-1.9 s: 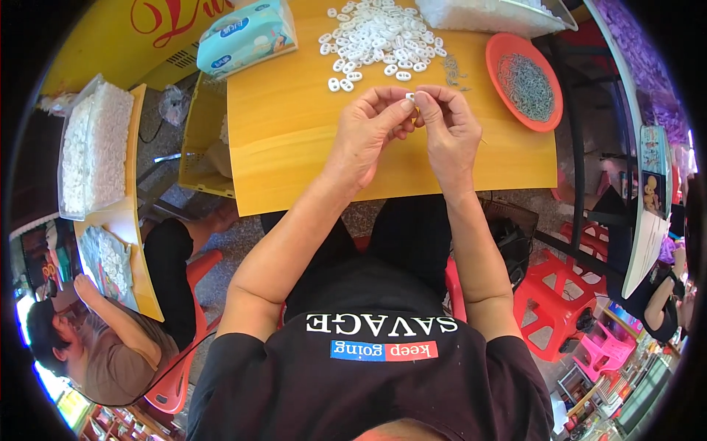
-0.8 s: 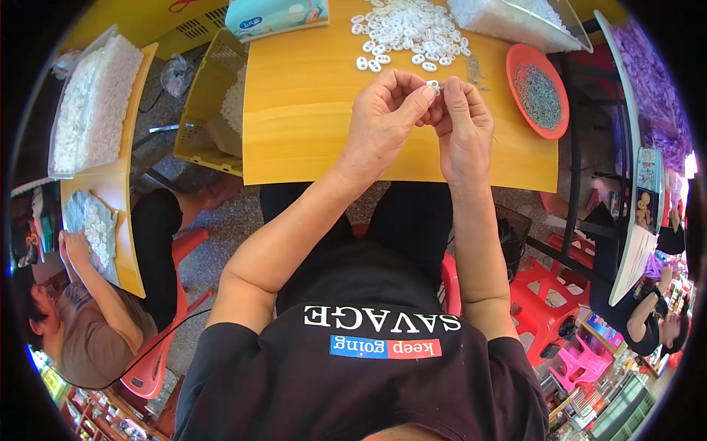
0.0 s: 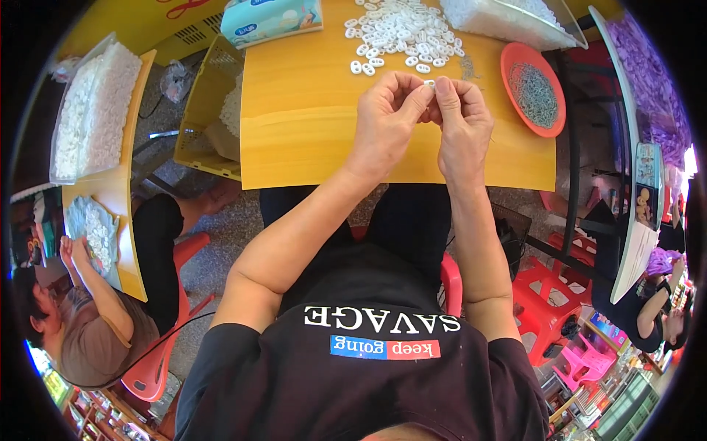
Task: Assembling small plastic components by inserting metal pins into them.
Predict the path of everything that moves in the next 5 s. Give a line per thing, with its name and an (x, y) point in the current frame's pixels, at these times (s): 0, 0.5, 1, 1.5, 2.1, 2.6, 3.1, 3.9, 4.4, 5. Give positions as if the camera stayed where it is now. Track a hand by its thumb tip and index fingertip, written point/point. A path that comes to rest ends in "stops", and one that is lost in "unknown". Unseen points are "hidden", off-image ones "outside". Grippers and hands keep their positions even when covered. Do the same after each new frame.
white oval plastic piece: (429, 83) (431, 88) (425, 104) (422, 114) (384, 93) stops
white oval plastic piece: (423, 68) (423, 68) (423, 68) (423, 68) (421, 68) (415, 83) (410, 86) (397, 85) (400, 87) (390, 91)
small metal pin: (435, 90) (437, 91) hidden hidden (393, 94) (392, 90) (393, 89) (391, 91) (390, 95) hidden
left hand: (429, 87)/(426, 91) (431, 95)/(430, 97) (428, 106)/(425, 108) (423, 116)/(421, 118) (383, 97)/(381, 96) (381, 94)/(379, 93) (382, 94)/(383, 92) (380, 95)/(382, 91) (383, 92)/(382, 92) (385, 96)/(384, 99)
right hand: (445, 82)/(437, 87) (443, 94)/(448, 91) (432, 105)/(439, 111) (432, 112)/(438, 115) (429, 67)/(432, 61) (417, 86)/(420, 80) (416, 89)/(415, 76) (404, 91)/(403, 78) (406, 91)/(406, 77) (396, 97)/(394, 84)

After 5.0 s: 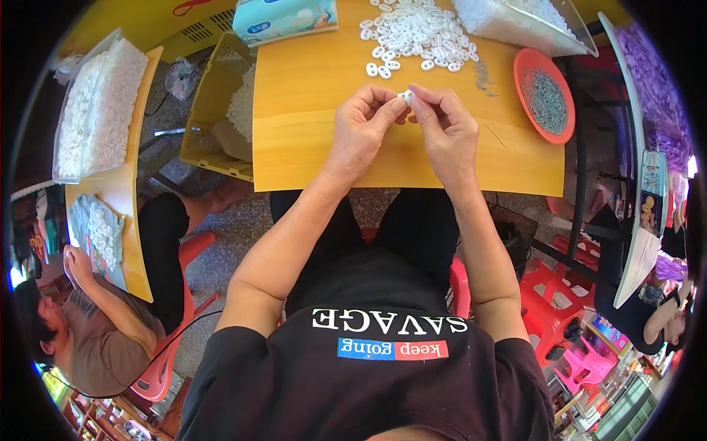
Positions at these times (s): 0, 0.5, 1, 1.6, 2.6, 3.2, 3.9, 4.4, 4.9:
white oval plastic piece: (401, 97) (413, 101) (407, 113) hidden (405, 124) (406, 123) hidden hidden hidden
white oval plastic piece: (409, 96) (422, 100) (414, 112) (409, 123) (417, 125) (425, 111) (427, 113) stops
left hand: (403, 101)/(402, 103) (413, 108)/(410, 103) (407, 114)/(429, 104) (397, 124)/(425, 126) (402, 121)/(397, 133) (399, 116)/(397, 131) (406, 118)/(400, 132) stops
right hand: (415, 102)/(412, 88) (428, 100)/(419, 89) (428, 116)/(420, 79) (419, 128)/(413, 80) (425, 127)/(417, 112) (431, 113)/(421, 96) (434, 114)/(423, 98) (442, 113)/(429, 98) (440, 115)/(430, 100)

